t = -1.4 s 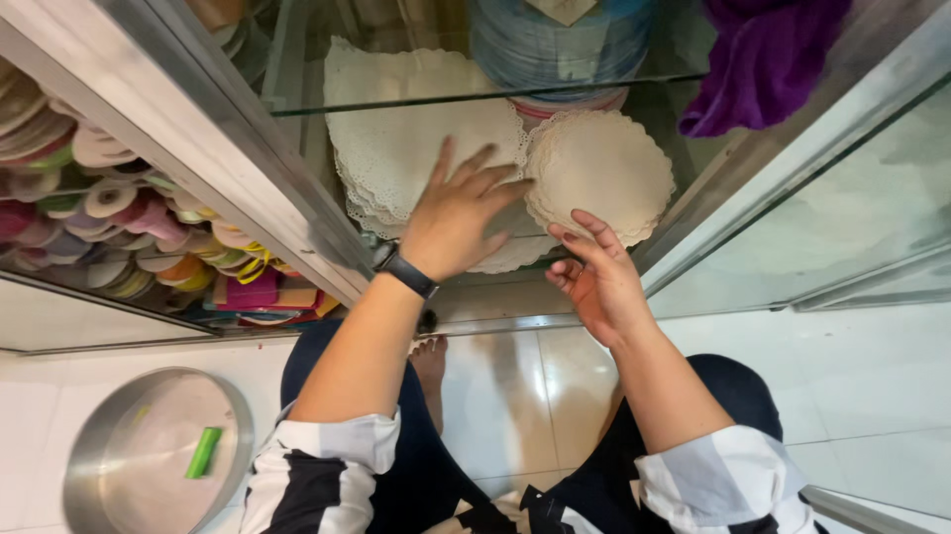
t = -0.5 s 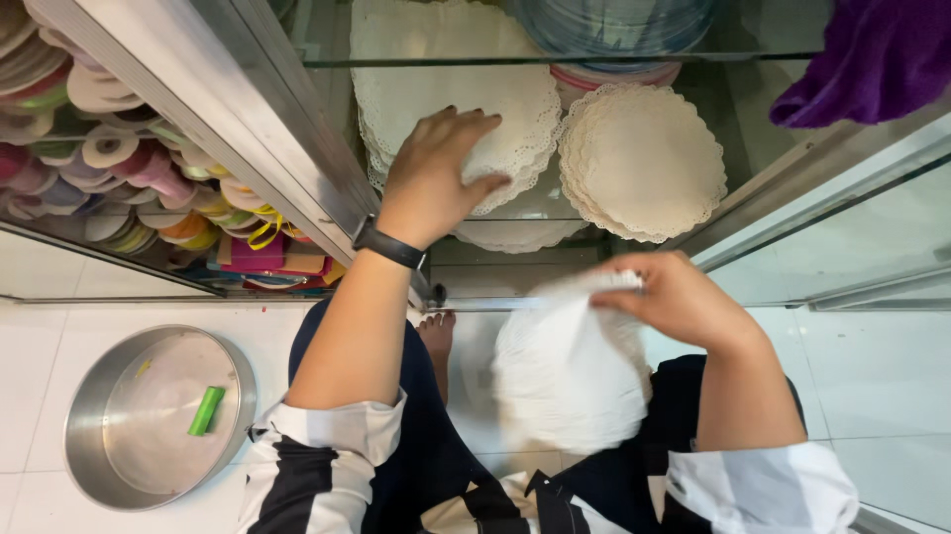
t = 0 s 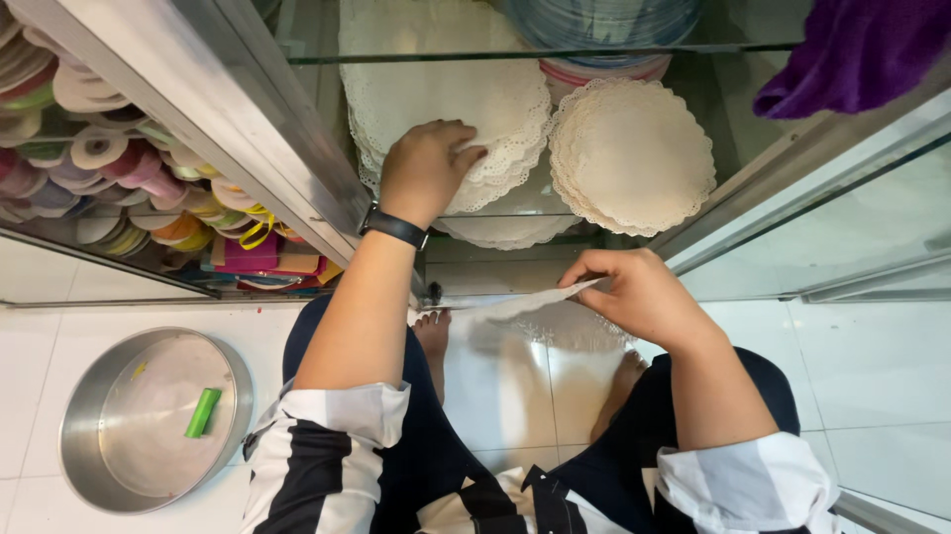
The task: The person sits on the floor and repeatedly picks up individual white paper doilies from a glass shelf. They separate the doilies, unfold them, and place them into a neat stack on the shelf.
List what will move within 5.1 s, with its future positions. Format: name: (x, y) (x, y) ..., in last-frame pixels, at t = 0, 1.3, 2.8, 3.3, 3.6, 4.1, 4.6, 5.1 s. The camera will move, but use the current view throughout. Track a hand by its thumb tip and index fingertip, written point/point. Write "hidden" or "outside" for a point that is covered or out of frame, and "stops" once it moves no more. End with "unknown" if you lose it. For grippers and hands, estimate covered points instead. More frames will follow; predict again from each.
white paper doilies: (532, 309) (568, 199) (611, 228) (603, 142) (607, 145) outside outside hidden
left hand: (483, 156)/(478, 141) (558, 235)/(560, 214) (582, 294)/(602, 197) (514, 182)/(486, 125) (492, 158)/(482, 137) unknown
right hand: (572, 302)/(565, 294) (554, 252)/(565, 246) (605, 246)/(610, 250) (624, 219)/(657, 173) (644, 206)/(673, 167) (652, 210)/(662, 182) (617, 223)/(637, 191) (627, 216)/(641, 189)

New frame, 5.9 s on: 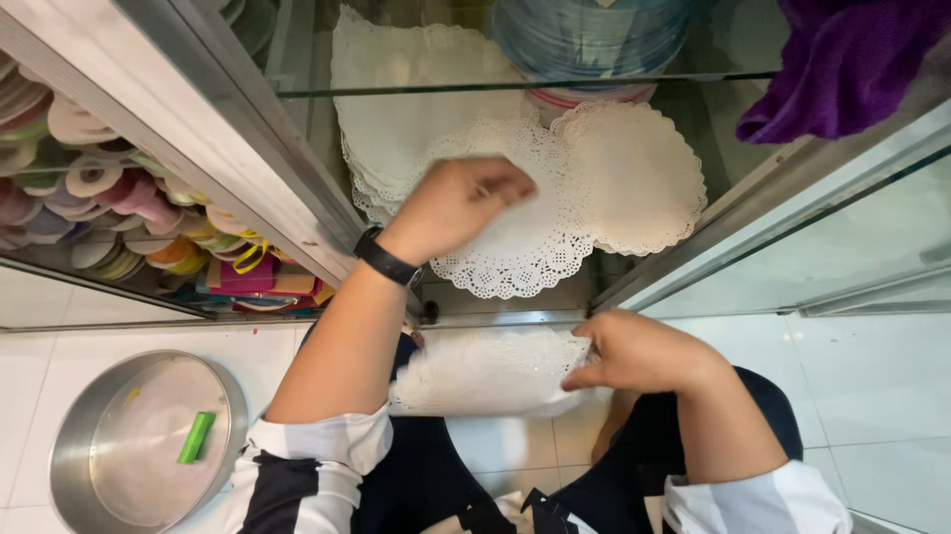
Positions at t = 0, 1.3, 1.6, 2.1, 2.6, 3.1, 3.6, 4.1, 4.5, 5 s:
white paper doilies: (490, 371) (508, 319) (515, 310) (506, 334) (509, 320) (523, 342) (530, 329) (504, 335) (543, 293) (580, 210)
left hand: (520, 198)/(534, 201) (488, 188)/(476, 139) (468, 170)/(465, 149) (462, 166)/(459, 154) (445, 150)/(450, 151) (507, 196)/(524, 189) (476, 197)/(471, 158) (454, 172)/(458, 167) (506, 245)/(518, 245) (448, 205)/(509, 138)
right hand: (566, 392)/(574, 379) (604, 317)/(560, 321) (580, 329)/(557, 293) (559, 334)/(544, 327) (570, 320)/(548, 322) (585, 376)/(561, 343) (583, 334)/(581, 320) (569, 337)/(567, 334) (620, 273)/(591, 273) (665, 222)/(680, 218)

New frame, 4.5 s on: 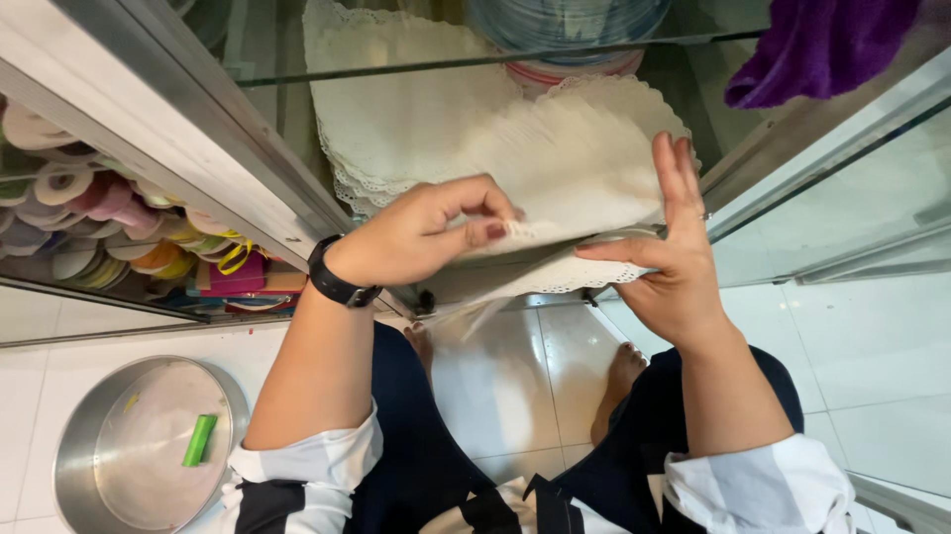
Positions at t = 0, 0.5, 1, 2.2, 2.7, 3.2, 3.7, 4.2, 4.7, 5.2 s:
white paper doilies: (535, 277) (567, 190) (584, 187) outside outside outside hidden hidden hidden hidden
white paper doilies: hidden hidden hidden hidden (434, 113) (434, 113) (434, 113) (434, 113) (429, 118) (652, 231)
left hand: (494, 231)/(506, 230) (429, 192)/(490, 119) (500, 211)/(503, 191) outside outside unknown
right hand: (612, 252)/(583, 254) (656, 198)/(671, 193) (633, 219)/(666, 191) (596, 236)/(613, 228) (576, 262)/(570, 254) (572, 265)/(561, 258) (587, 252)/(565, 246) (567, 263)/(551, 259) (562, 265)/(549, 260) (643, 208)/(595, 195)

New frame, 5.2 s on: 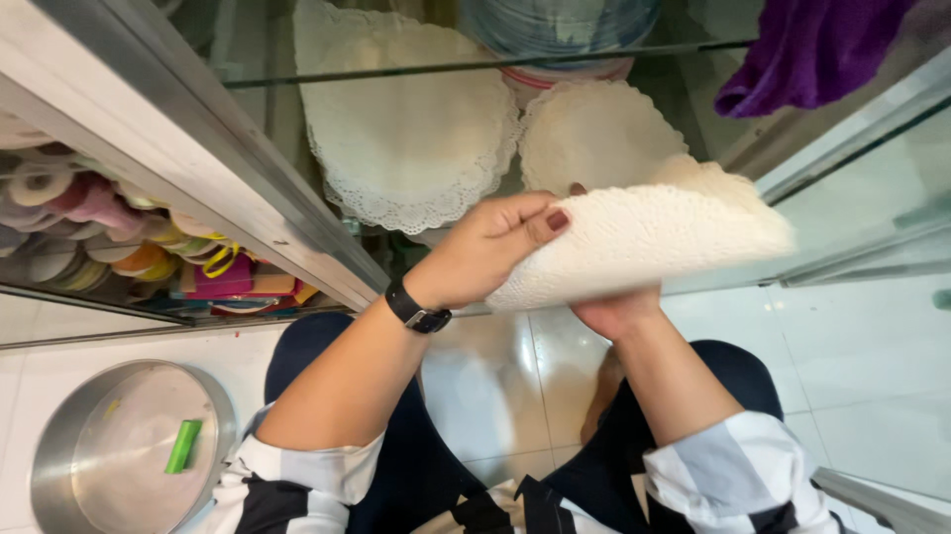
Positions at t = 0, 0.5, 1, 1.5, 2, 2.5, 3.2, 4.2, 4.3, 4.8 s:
white paper doilies: (632, 237) (553, 158) (523, 170) (530, 192) (530, 185) (524, 187) (523, 192) outside outside outside
left hand: (546, 221)/(564, 224) (436, 129)/(458, 118) (578, 257)/(585, 173) (580, 292)/(568, 161) (580, 291)/(567, 170) (566, 265)/(565, 172) (555, 263)/(574, 183) outside outside (620, 68)/(650, 27)
right hand: (625, 214)/(579, 201) (622, 220)/(605, 196) (571, 233)/(580, 218) (613, 219)/(584, 202) (593, 243)/(583, 190) (605, 241)/(591, 180) (588, 239)/(594, 193) (617, 220)/(603, 197) (619, 219)/(603, 197) (575, 248)/(589, 209)

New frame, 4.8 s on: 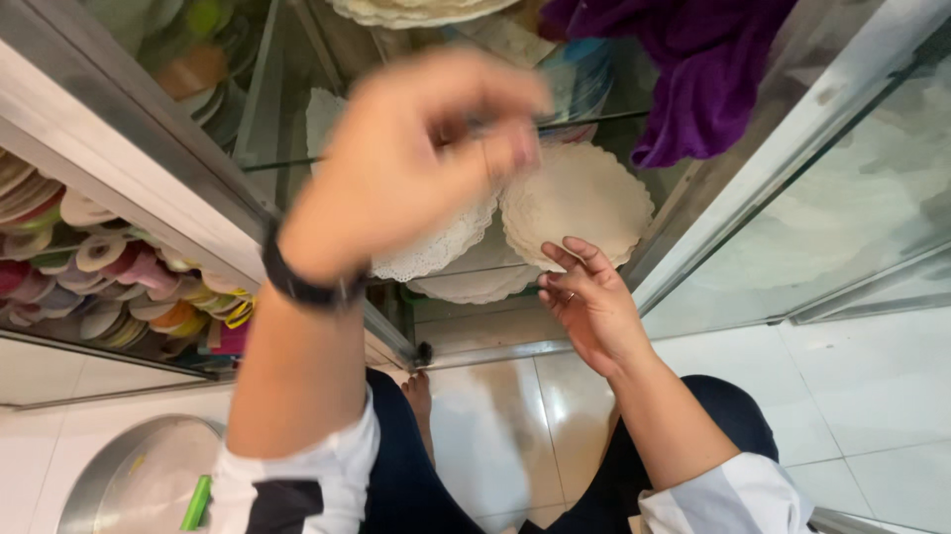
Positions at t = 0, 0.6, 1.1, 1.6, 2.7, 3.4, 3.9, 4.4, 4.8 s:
white paper doilies: (412, 191) (412, 191) (412, 191) (409, 194) (527, 242) (568, 230) (562, 233) (530, 237) (466, 273)
left hand: (530, 140)/(549, 109) (451, 246)/(440, 204) (422, 234)/(453, 223) (431, 243)/(445, 218) (449, 218)/(444, 203) (432, 234)/(440, 218) (463, 227)/(478, 214) (543, 308)/(546, 253) (386, 242)/(393, 188)
right hand: (555, 288)/(566, 252) (550, 292)/(554, 266) (551, 293)/(552, 267) (548, 293)/(546, 267) (572, 274)/(577, 268) (597, 272)/(613, 260) (589, 277)/(604, 264) (609, 257)/(566, 239) (511, 316)/(486, 318)

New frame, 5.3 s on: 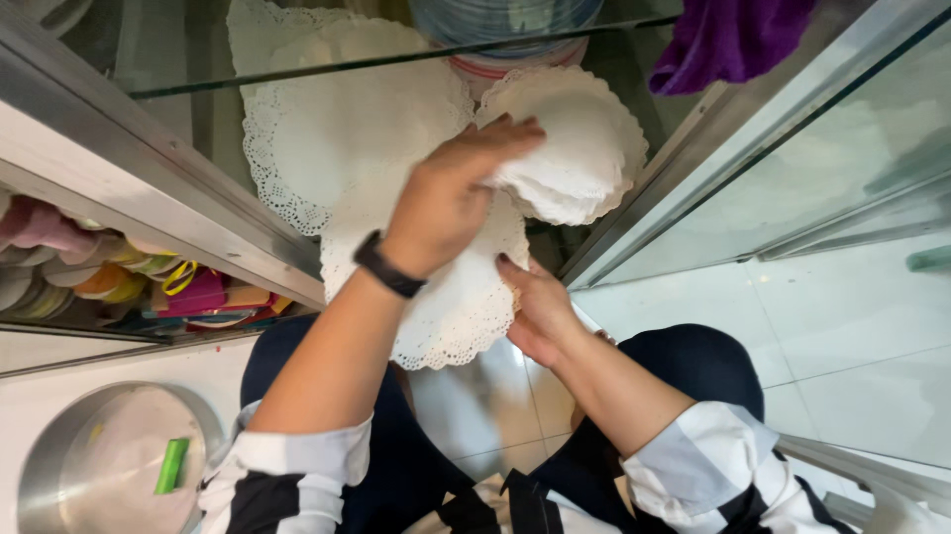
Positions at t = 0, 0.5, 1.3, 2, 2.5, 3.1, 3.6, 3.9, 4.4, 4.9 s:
white paper doilies: (434, 267) (445, 245) (484, 187) hidden hidden hidden hidden hidden hidden hidden
white paper doily: hidden hidden hidden (365, 130) (365, 130) (378, 132) (441, 159) (448, 267) (480, 271) (521, 320)
white paper doily: hidden hidden hidden hidden hidden hidden hidden (435, 170) (432, 238) (431, 278)
left hand: (487, 173)/(541, 142) (392, 209)/(401, 180) (360, 155)/(402, 139) unknown
right hand: (500, 266)/(491, 255) (526, 236)/(495, 233) (559, 246)/(557, 217) (483, 388)/(527, 394) (598, 372)/(657, 403) (528, 186)/(539, 172) (482, 229)/(520, 154) (520, 277)/(512, 268) (518, 274)/(519, 270) (538, 323)/(539, 315)

